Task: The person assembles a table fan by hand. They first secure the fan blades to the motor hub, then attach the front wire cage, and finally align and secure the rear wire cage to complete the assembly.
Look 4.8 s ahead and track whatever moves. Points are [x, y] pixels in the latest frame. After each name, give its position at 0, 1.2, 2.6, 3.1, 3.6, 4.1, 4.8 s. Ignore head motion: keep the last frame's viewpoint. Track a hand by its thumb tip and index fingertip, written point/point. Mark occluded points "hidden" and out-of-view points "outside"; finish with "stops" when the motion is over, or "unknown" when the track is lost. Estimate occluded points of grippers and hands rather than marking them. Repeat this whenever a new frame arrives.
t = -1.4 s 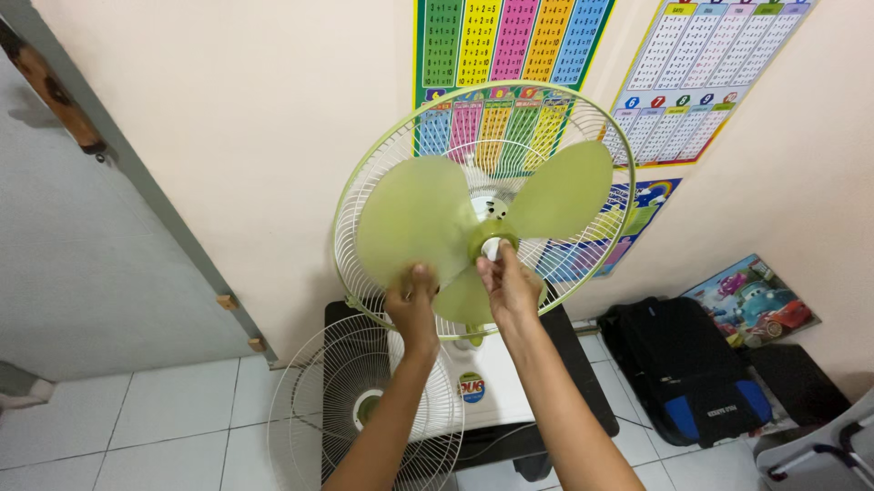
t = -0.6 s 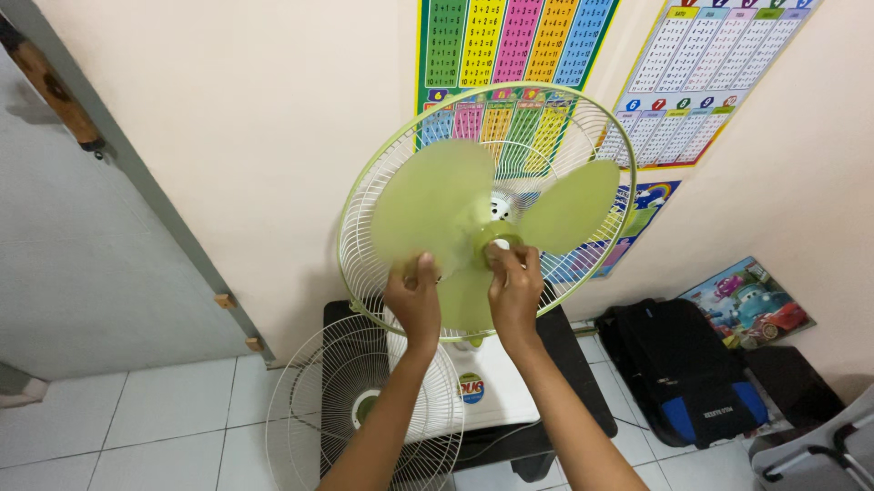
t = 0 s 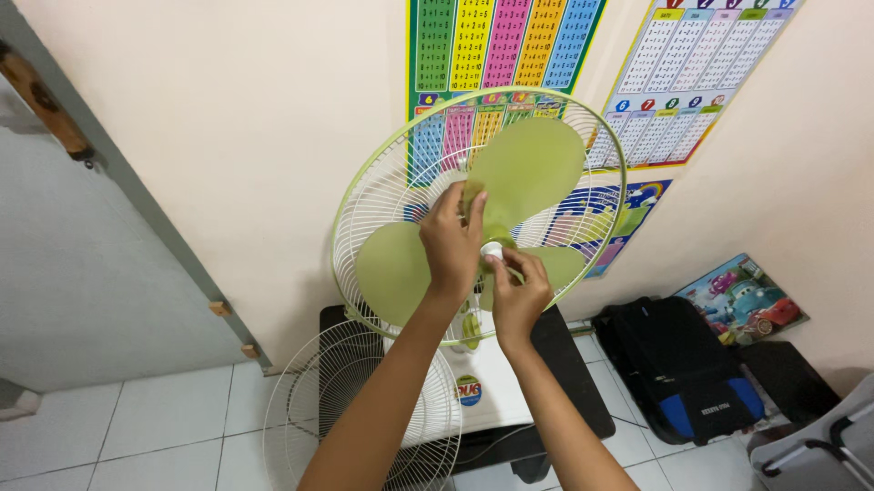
left hand: [482, 194]/[470, 184] [440, 201]/[418, 161] [432, 200]/[418, 158] [428, 225]/[371, 194] [452, 233]/[430, 200] [426, 250]/[404, 218] [431, 224]/[398, 179]
right hand: [493, 257]/[503, 251] [489, 265]/[484, 253] [491, 271]/[481, 252] [487, 262]/[491, 245] [487, 257]/[499, 250] [495, 266]/[503, 249] [496, 263]/[509, 254]

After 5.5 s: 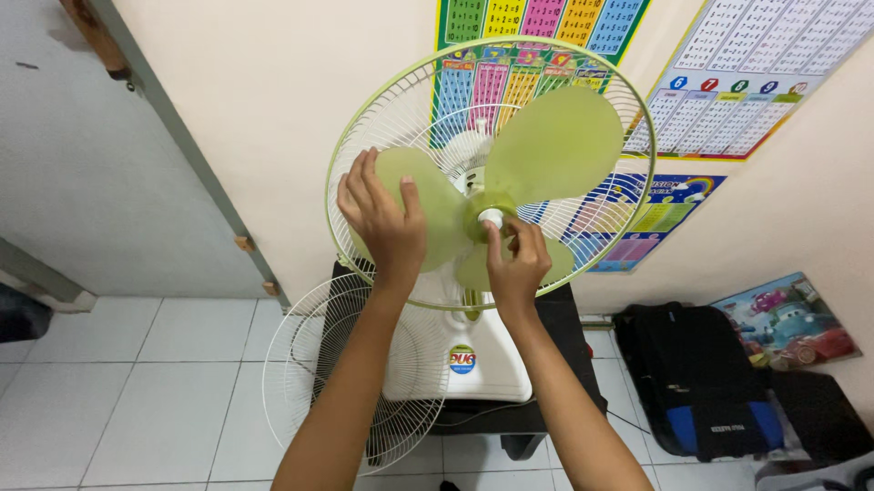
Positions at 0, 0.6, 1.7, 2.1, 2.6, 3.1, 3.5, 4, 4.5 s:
left hand: [407, 180]/[372, 150] [409, 169]/[375, 133] [497, 171]/[476, 118] [371, 202]/[340, 175] [395, 157]/[385, 134] [404, 143]/[416, 120] [375, 234]/[362, 222] [411, 154]/[411, 125] [427, 171]/[433, 140]
right hand: [489, 225]/[505, 220] [496, 233]/[502, 223] [485, 239]/[491, 220] [486, 226]/[501, 216] [493, 239]/[487, 216] [498, 230]/[506, 219] [481, 224]/[500, 215] [496, 247]/[485, 229] [491, 226]/[504, 215]

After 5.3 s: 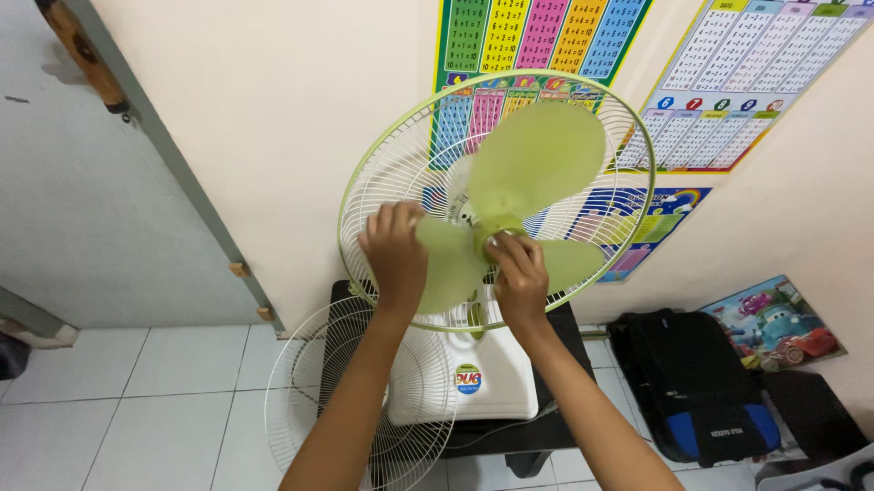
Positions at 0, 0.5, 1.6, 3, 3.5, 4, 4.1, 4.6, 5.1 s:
left hand: [409, 225]/[412, 217] [415, 201]/[421, 172] [465, 168]/[465, 158] [415, 168]/[421, 158] [405, 270]/[370, 269] [411, 250]/[414, 252] [408, 243]/[409, 248] [414, 217]/[415, 214] [417, 207]/[419, 204]
right hand: [506, 266]/[491, 244] [514, 254]/[516, 240] [502, 261]/[489, 239] [488, 247]/[500, 239] [495, 250]/[510, 241] [487, 245]/[506, 243] [483, 246]/[499, 247] stops

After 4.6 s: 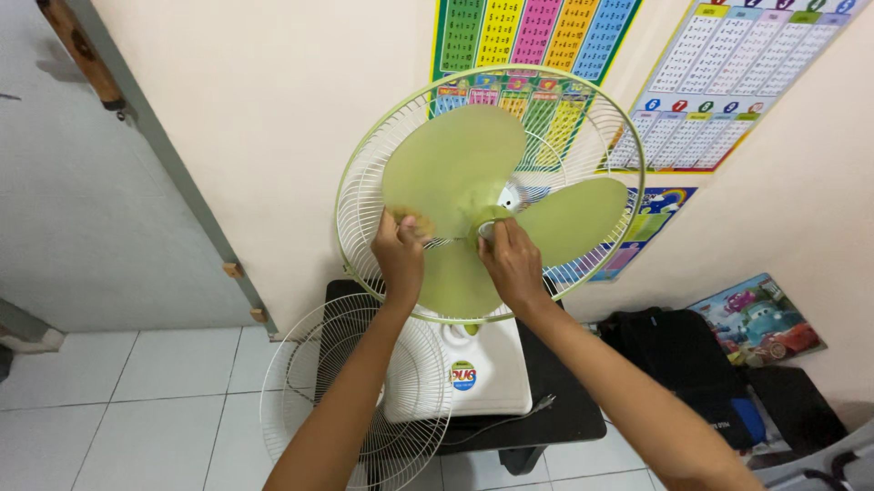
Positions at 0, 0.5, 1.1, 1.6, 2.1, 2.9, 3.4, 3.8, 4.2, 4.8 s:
white wire fan cage with green center cap: [359, 390] [359, 390] [359, 390] [359, 390] [359, 390] [359, 390] [363, 383] [349, 390] [293, 409] [213, 450]
left hand: [410, 214]/[411, 211] [413, 203]/[415, 200] [390, 235]/[390, 216] [320, 294]/[357, 270] [316, 309]/[334, 277] [400, 383]/[393, 363] [451, 379]/[441, 366] [443, 374]/[429, 358] [353, 366]/[359, 379] [245, 372]/[265, 368]
right hand: [482, 239]/[495, 233] [482, 242]/[491, 238] [527, 243]/[494, 237] [523, 282]/[479, 262] [492, 310]/[460, 292] [448, 382]/[461, 363] [453, 388]/[454, 381] [422, 406]/[429, 403] [354, 414]/[357, 401] [247, 450]/[253, 400]

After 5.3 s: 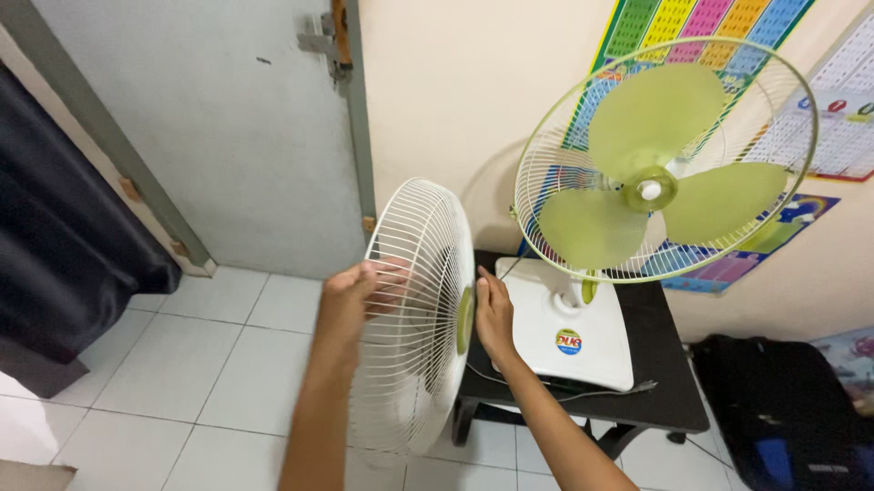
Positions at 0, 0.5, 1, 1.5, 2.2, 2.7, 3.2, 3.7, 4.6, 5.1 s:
white wire fan cage with green center cap: [440, 316] [458, 269] [520, 261] [617, 242] [774, 234] [769, 239] [708, 218] [740, 202] [709, 198] [710, 179]
left hand: [368, 260]/[400, 266] [261, 245]/[298, 245] [333, 214]/[350, 212] [419, 177]/[434, 175] [649, 121]/[641, 126] [583, 139]/[580, 162] [493, 170]/[511, 178] [554, 128]/[553, 159] [517, 200]/[512, 187] [528, 293]/[544, 294]
right hand: [483, 282]/[481, 269] [563, 245]/[544, 239] [675, 243]/[651, 234] outside/[838, 229] [718, 161]/[745, 132] [793, 125]/[796, 96] [839, 106]/[816, 127] [812, 103]/[810, 116] [745, 117]/[827, 110] [733, 136]/[750, 89]

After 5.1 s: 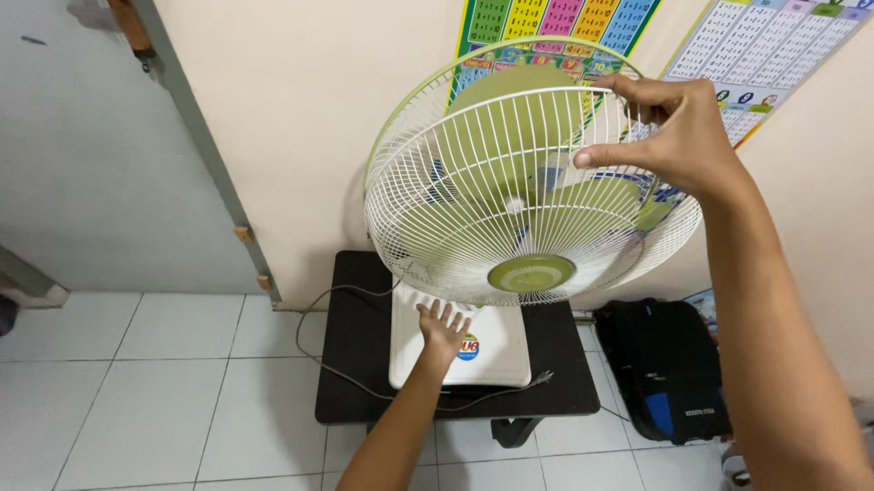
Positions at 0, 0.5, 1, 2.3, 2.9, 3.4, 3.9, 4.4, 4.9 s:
white wire fan cage with green center cap: [531, 259] [537, 265] [535, 264] [539, 261] [544, 260] [550, 240] stops
left hand: [416, 306]/[437, 301] [442, 305]/[466, 295] [445, 312]/[469, 301] [454, 306]/[479, 294] [460, 309]/[483, 297] [400, 293]/[396, 295] [521, 64]/[506, 38] [508, 74]/[492, 62] [501, 75]/[485, 65]
right hand: [582, 160]/[599, 98] [597, 154]/[614, 90] [590, 154]/[599, 90] [587, 152]/[597, 76] [589, 152]/[596, 71] [562, 123]/[587, 55] [554, 117]/[587, 58] [555, 102]/[588, 53] [558, 92]/[608, 47]

